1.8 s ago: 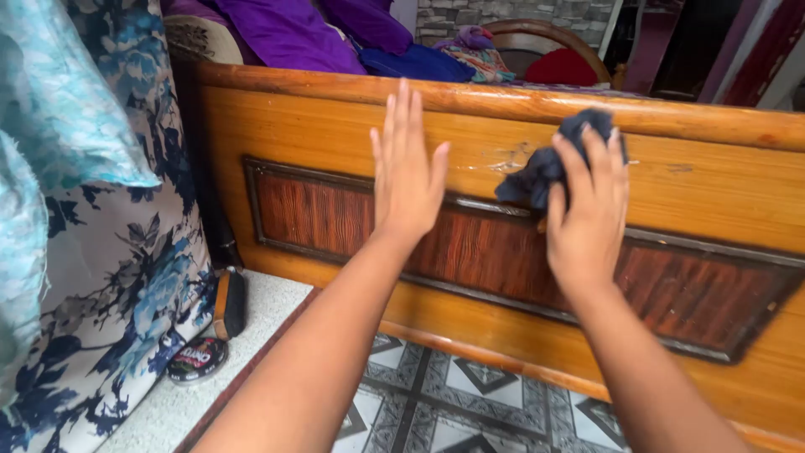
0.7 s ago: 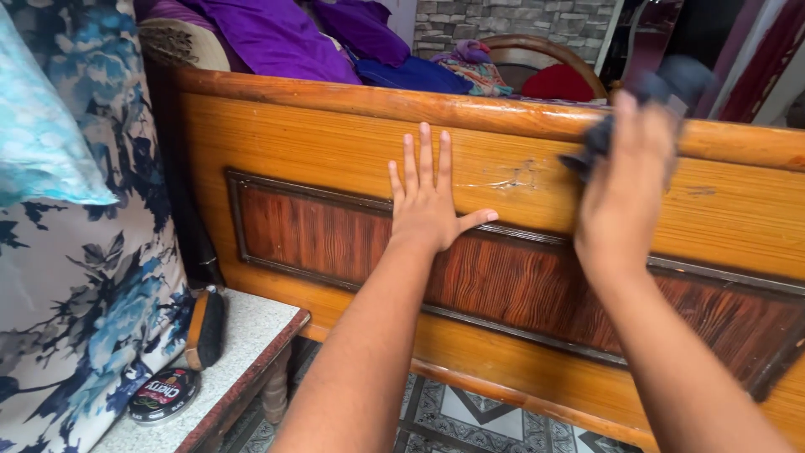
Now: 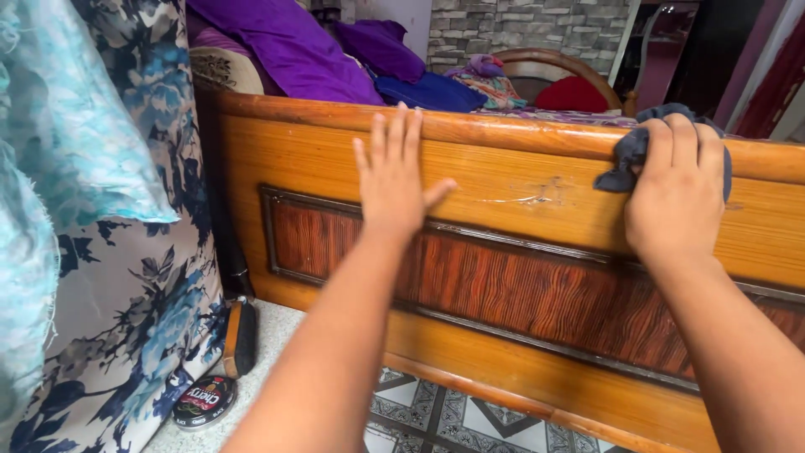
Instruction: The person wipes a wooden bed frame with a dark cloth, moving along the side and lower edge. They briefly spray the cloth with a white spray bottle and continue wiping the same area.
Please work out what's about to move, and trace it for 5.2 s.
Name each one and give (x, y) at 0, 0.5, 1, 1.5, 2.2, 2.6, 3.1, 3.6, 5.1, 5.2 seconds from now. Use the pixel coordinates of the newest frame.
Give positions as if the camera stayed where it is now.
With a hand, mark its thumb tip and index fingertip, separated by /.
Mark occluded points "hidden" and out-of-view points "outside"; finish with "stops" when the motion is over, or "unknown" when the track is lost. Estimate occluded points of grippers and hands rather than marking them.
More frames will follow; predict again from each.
dark blue-grey cloth: (660, 145) (649, 132) (598, 116) (540, 158) (520, 217) (618, 164) (612, 128) (523, 229) (608, 137) (647, 134)
left hand: (458, 188)/(417, 107) (433, 176)/(392, 97) (427, 200)/(389, 100) (425, 197)/(387, 99) (421, 199)/(386, 99) (422, 200)/(386, 96) (422, 200)/(385, 100) (425, 200)/(387, 99) stops
right hand: (649, 166)/(651, 127) (629, 155)/(635, 131) (574, 165)/(557, 116) (523, 204)/(525, 159) (528, 258)/(501, 221) (603, 206)/(614, 160) (618, 167)/(604, 131) (540, 263)/(497, 237) (618, 176)/(604, 119) (648, 180)/(648, 125)

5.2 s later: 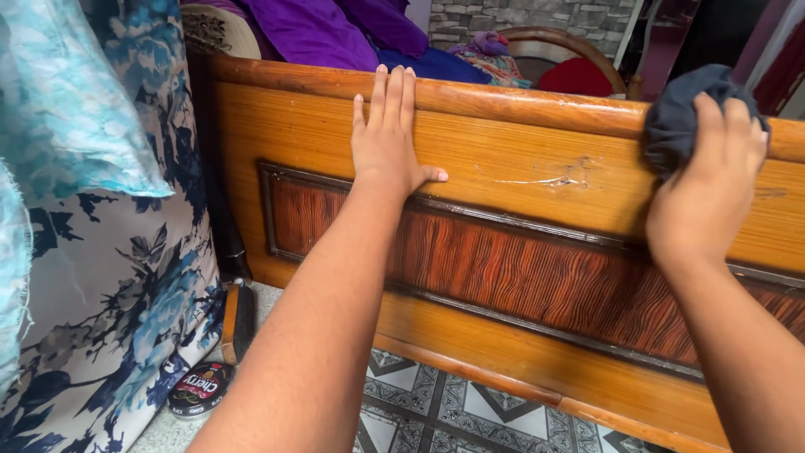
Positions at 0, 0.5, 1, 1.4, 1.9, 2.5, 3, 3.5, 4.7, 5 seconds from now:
dark blue-grey cloth: (694, 116) (542, 98) (533, 99) (508, 208) (519, 195) (450, 142) (303, 147) (403, 145) (397, 146) (380, 139)
left hand: (445, 180)/(405, 67) (446, 181)/(409, 68) (452, 180)/(401, 68) (452, 189)/(403, 66) (449, 192)/(405, 68) (457, 159)/(438, 112) (301, 146)/(275, 138) (432, 183)/(438, 111) (440, 164)/(412, 123) (419, 158)/(400, 103)
right hand: (689, 166)/(698, 106) (534, 126)/(529, 85) (521, 135)/(515, 83) (519, 246)/(476, 216) (545, 217)/(521, 199) (465, 184)/(459, 129) (533, 142)/(572, 93) (535, 141)/(572, 89) (534, 146)/(571, 95) (537, 148)/(573, 93)

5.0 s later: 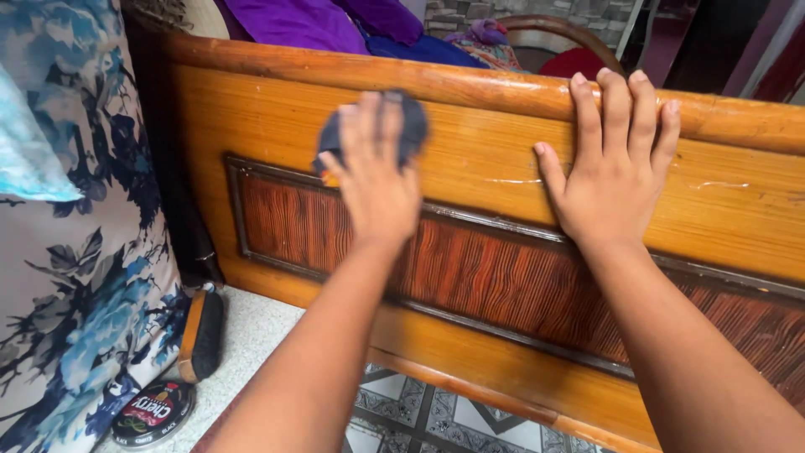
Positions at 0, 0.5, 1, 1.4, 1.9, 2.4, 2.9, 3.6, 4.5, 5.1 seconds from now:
dark blue-grey cloth: (370, 136) (362, 158) (298, 125) (377, 144) (368, 142) (336, 112) (378, 115) (375, 128) (372, 171) (265, 152)
left hand: (413, 157)/(392, 96) (397, 157)/(340, 138) (328, 84)/(276, 84) (433, 128)/(353, 114) (415, 167)/(394, 112) (371, 127)/(330, 78) (395, 151)/(399, 75) (410, 164)/(397, 96) (412, 183)/(358, 145) (298, 149)/(241, 138)

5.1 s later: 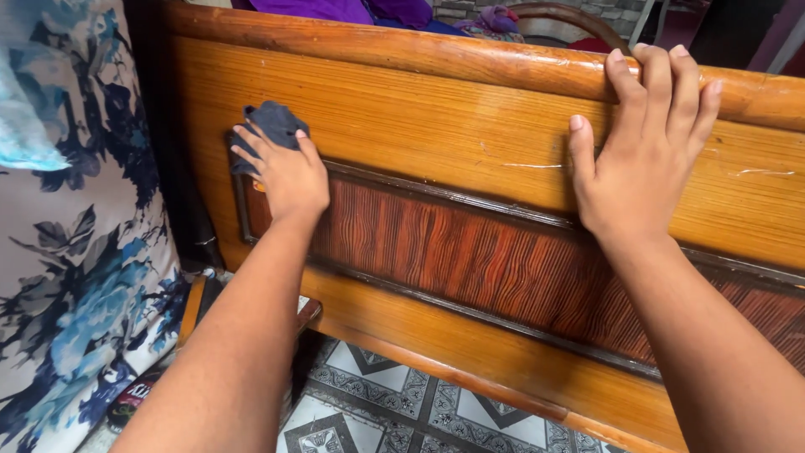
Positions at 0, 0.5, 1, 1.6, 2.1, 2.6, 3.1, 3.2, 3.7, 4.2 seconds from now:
dark blue-grey cloth: (269, 136) (264, 132) (247, 131) (250, 228) (257, 167) (259, 200) (269, 184) (283, 191) (253, 167) (324, 178)
left hand: (303, 133)/(245, 121) (294, 130)/(238, 122) (261, 140)/(227, 125) (261, 238)/(225, 217) (276, 165)/(238, 129) (273, 204)/(232, 175) (287, 168)/(241, 153) (307, 186)/(256, 158) (259, 163)/(218, 152) (321, 168)/(299, 129)
right hand: (575, 120)/(617, 67) (573, 120)/(611, 63) (575, 121)/(614, 70) (574, 118)/(615, 68) (568, 117)/(613, 71) (568, 118)/(611, 69) (573, 129)/(618, 65) (571, 124)/(617, 69) (572, 120)/(618, 67) (575, 139)/(622, 72)

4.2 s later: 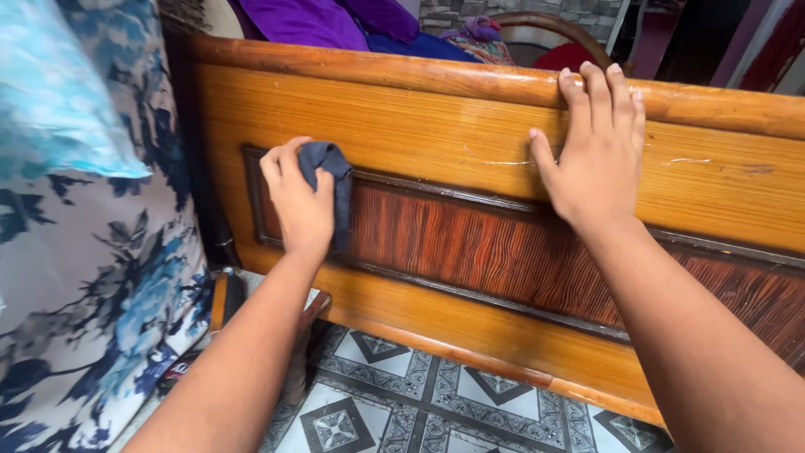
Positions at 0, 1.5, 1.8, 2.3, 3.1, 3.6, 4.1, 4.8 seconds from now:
dark blue-grey cloth: (324, 179) (624, 207) (596, 170) (635, 161) (657, 132) (590, 214) (478, 329) (400, 315)
left hand: (321, 170)/(301, 137) (438, 248)/(431, 166) (438, 252)/(428, 167) (441, 251)/(425, 168) (439, 244)/(424, 173) (434, 254)/(423, 173) (393, 281)/(407, 208) (308, 368)/(299, 307)
right hand: (535, 135)/(569, 77) (647, 229)/(651, 207) (631, 204)/(615, 150) (631, 204)/(652, 140) (653, 169)/(642, 93) (603, 255)/(580, 197) (499, 343)/(457, 313) (413, 340)/(385, 310)

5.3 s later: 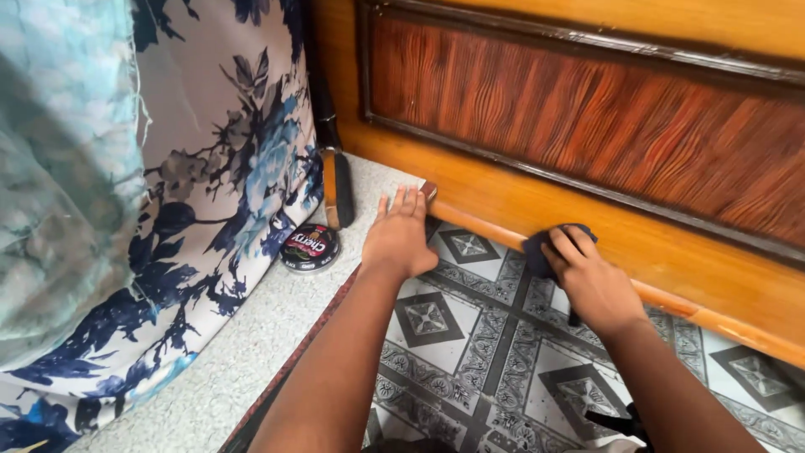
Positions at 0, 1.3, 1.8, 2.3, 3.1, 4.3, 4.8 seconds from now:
dark blue-grey cloth: (556, 254) (521, 262) (538, 263) (473, 236) (620, 302) (483, 205) (473, 174)
right hand: (566, 274)/(545, 244) (527, 263)/(532, 245) (534, 263)/(551, 252) (478, 235)/(474, 221) (640, 296)/(647, 291) (490, 216)/(475, 205) (482, 192)/(469, 176)

